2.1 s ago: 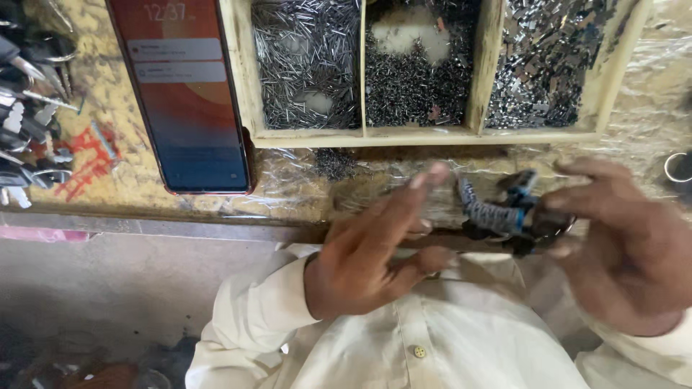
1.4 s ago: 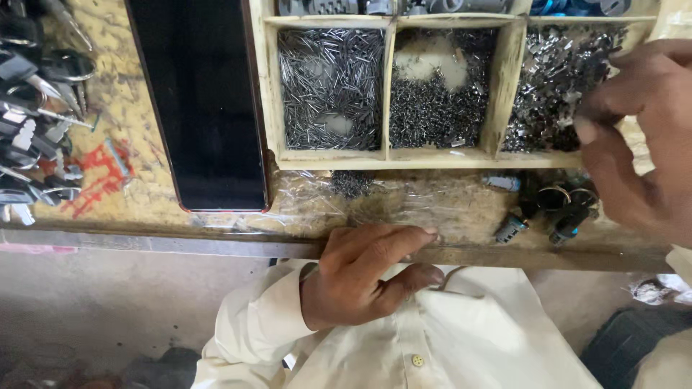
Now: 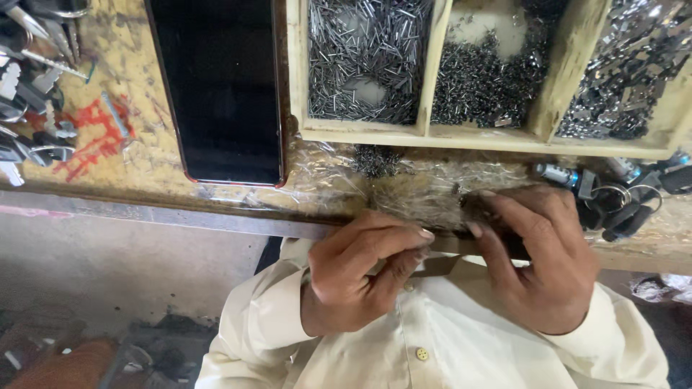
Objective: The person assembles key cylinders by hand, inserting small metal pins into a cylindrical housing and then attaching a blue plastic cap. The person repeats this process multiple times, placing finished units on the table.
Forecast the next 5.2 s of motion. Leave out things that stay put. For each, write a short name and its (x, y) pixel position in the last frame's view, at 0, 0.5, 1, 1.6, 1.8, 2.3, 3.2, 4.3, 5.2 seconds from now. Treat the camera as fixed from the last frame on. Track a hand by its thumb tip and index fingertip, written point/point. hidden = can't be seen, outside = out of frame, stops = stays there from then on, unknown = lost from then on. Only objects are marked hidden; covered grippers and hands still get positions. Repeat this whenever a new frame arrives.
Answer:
small flat metal plate: hidden (465, 309) (419, 282) (415, 285) (417, 281) (423, 270) (474, 279) (444, 244) (432, 247)
left hand: (422, 240)/(419, 227) (457, 315)/(454, 293) (425, 292)/(416, 278) (419, 287)/(428, 284) (432, 289)/(440, 276) (417, 274)/(423, 265) (466, 284)/(460, 274) (439, 251)/(438, 242) (431, 249)/(436, 236)
right hand: (488, 230)/(505, 204) (473, 288)/(485, 280) (469, 205)/(440, 163) (519, 204)/(531, 191) (501, 197)/(511, 182) (519, 215)/(528, 208) (488, 274)/(493, 265) (461, 116)/(439, 85) (417, 136)/(416, 136)

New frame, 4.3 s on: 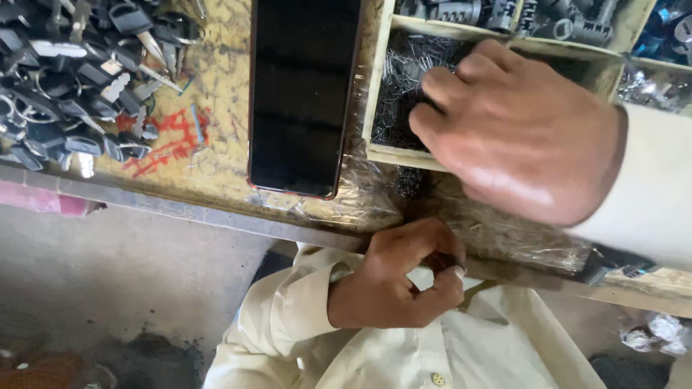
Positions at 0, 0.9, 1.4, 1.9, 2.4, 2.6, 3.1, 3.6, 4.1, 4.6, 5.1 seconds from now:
grey lock cylinder housing: hidden hidden hidden hidden hidden hidden (563, 48) (470, 284) (472, 315) (496, 295) hidden
small flat metal plate: (460, 269) (450, 270) (474, 284) (479, 296) (471, 296) (469, 279) (471, 279) (463, 302) (468, 312) hidden hidden
thin metal pin: hidden hidden (482, 285) (482, 300) (473, 299) (473, 279) hidden hidden hidden hidden hidden
left hand: (455, 276)/(454, 267) (449, 272)/(455, 260) (460, 287)/(462, 284) (470, 301)/(470, 295) (460, 299)/(465, 291) (455, 285)/(457, 279) (459, 281)/(466, 270) (453, 300)/(453, 294) (458, 324)/(451, 311) (489, 324)/(496, 291) (461, 301)/(469, 298)
right hand: (478, 157)/(462, 130) (447, 170)/(450, 169) (456, 289)/(507, 285) (459, 309)/(499, 299) (484, 304)/(491, 301) (501, 267)/(513, 249) (553, 85)/(558, 44) (491, 300)/(497, 270) (468, 321)/(495, 303) (483, 299)/(508, 286) (657, 100)/(652, 76)

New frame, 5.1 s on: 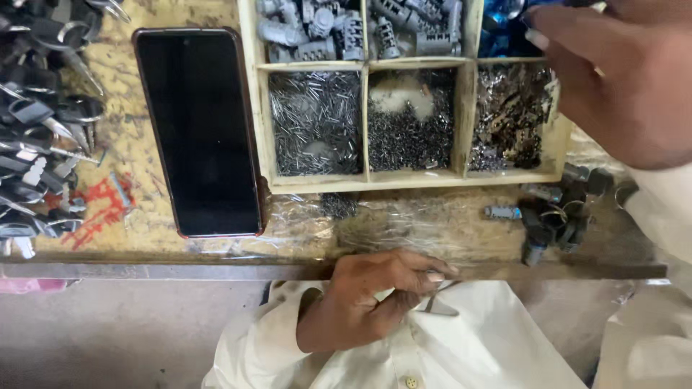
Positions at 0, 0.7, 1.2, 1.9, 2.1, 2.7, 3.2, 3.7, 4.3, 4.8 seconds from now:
bunch of black keys with several lock cylinders: (551, 216) (551, 216) (551, 216) (551, 216) (551, 216) (539, 215) (629, 199) (493, 240) (482, 239) (653, 139)
grey lock cylinder housing: hidden hidden (420, 279) (426, 298) (428, 304) (432, 318) (422, 279) (436, 280) (440, 285) hidden
blue cylinder cap: (530, 19) (476, 197) (448, 292) (413, 318) (424, 337) (446, 323) (435, 282) (444, 280) hidden hidden
left hand: (422, 303)/(425, 300) (417, 295)/(419, 288) (411, 294)/(411, 287) (396, 315)/(399, 292) (424, 336)/(429, 297) (442, 339)/(442, 314) (432, 291)/(439, 268) (438, 285)/(448, 257) (443, 312)/(437, 257) (431, 302)/(406, 236)
right hand: (551, 82)/(539, 62) (477, 288)/(466, 263) (454, 301)/(464, 275) (415, 318)/(433, 304) (435, 338)/(445, 341) (557, 272)/(538, 234) (596, 240)/(612, 224) (492, 274)/(508, 267) (496, 287)/(507, 245) (550, 149)/(580, 116)

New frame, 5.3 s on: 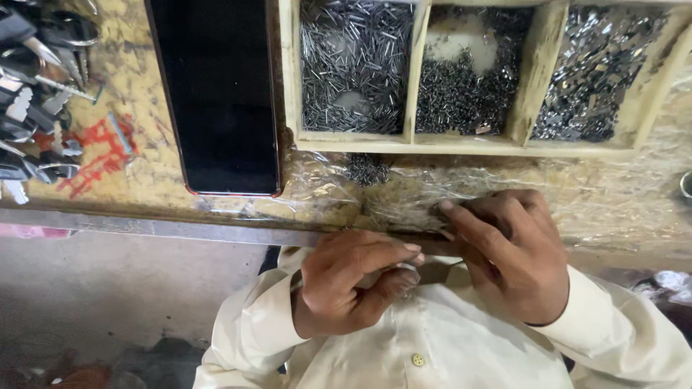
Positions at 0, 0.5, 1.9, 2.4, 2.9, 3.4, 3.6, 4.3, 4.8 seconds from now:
small flat metal plate: hidden (447, 291) (459, 272) (458, 277) (435, 252) (430, 252) (438, 276) (456, 268) (464, 275)
thin metal pin: hidden hidden hidden hidden hidden hidden (475, 258) (464, 266) (468, 277)
left hand: (415, 275)/(406, 247) (441, 292)/(440, 275) (450, 282)/(445, 271) (452, 284)/(444, 269) (434, 257)/(425, 246) (428, 256)/(427, 241) (423, 270)/(425, 255) (447, 273)/(440, 272) (454, 279)/(455, 276)
right hand: (480, 252)/(472, 224) (463, 273)/(472, 240) (481, 278)/(482, 267) (470, 275)/(476, 263) (456, 144)/(409, 113) (424, 162)/(425, 144) (493, 250)/(496, 251) (474, 276)/(483, 272) (475, 282)/(478, 282)

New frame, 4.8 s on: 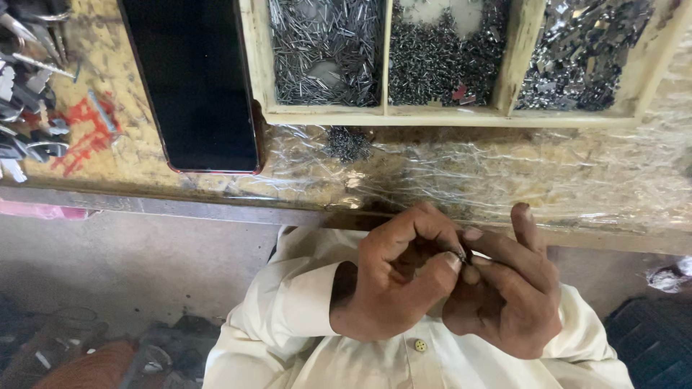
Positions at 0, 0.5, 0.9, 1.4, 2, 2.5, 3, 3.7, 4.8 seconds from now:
grey lock cylinder housing: hidden hidden hidden hidden outside (445, 237) (453, 253) (462, 284) (456, 227)
small flat metal plate: (462, 257) (457, 255) (462, 253) (454, 241) (447, 229) (427, 249) (441, 257) hidden hidden
thin metal pin: (468, 259) (460, 254) (465, 254) (458, 240) hidden hidden hidden hidden hidden
left hand: (449, 260)/(451, 258) (446, 261)/(445, 252) (447, 258)/(447, 252) (441, 247)/(444, 241) (437, 234)/(444, 222) (419, 252)/(419, 243) (430, 266)/(426, 263) (426, 293)/(418, 282) (448, 251)/(450, 247)
right hand: (475, 265)/(478, 264) (470, 264)/(486, 253) (477, 257)/(472, 254) (458, 251)/(474, 234) outside (454, 242)/(449, 200) (464, 249)/(465, 222) (488, 293)/(462, 258) outside

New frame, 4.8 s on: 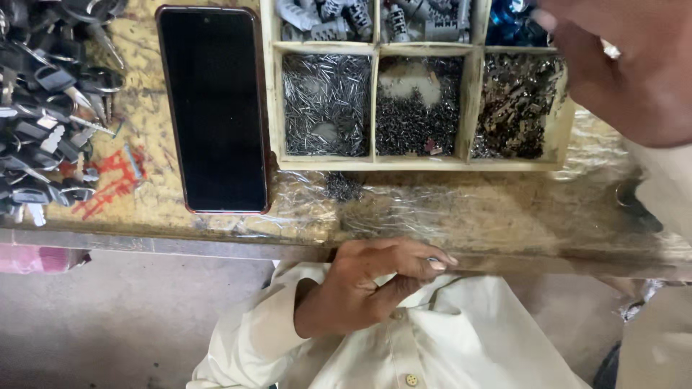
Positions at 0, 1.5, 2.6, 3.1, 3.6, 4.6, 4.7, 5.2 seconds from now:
grey lock cylinder housing: (435, 263) (419, 256) (440, 342) (399, 309) (393, 298) (416, 289) (418, 291) (417, 298)
blue cylinder cap: hidden (449, 274) (451, 345) (407, 314) (404, 302) (424, 289) (426, 291) (424, 297)
key ring with black keys and one lock cylinder: (634, 201) (634, 201) (634, 201) (634, 201) (560, 218) (459, 286) stops
left hand: (429, 285)/(431, 281) (414, 275)/(410, 269) (448, 354)/(457, 331) (414, 317)/(423, 298) (409, 312)/(412, 289) (416, 302)/(423, 266) (420, 306)/(426, 270) (423, 315)/(420, 282)
right hand: (579, 46)/(563, 19) (468, 282)/(458, 252) (454, 346)/(469, 354) (565, 237)/(607, 211) (550, 257)/(571, 212) (477, 311)/(470, 294) (475, 314)/(468, 299) (469, 308)/(460, 301)

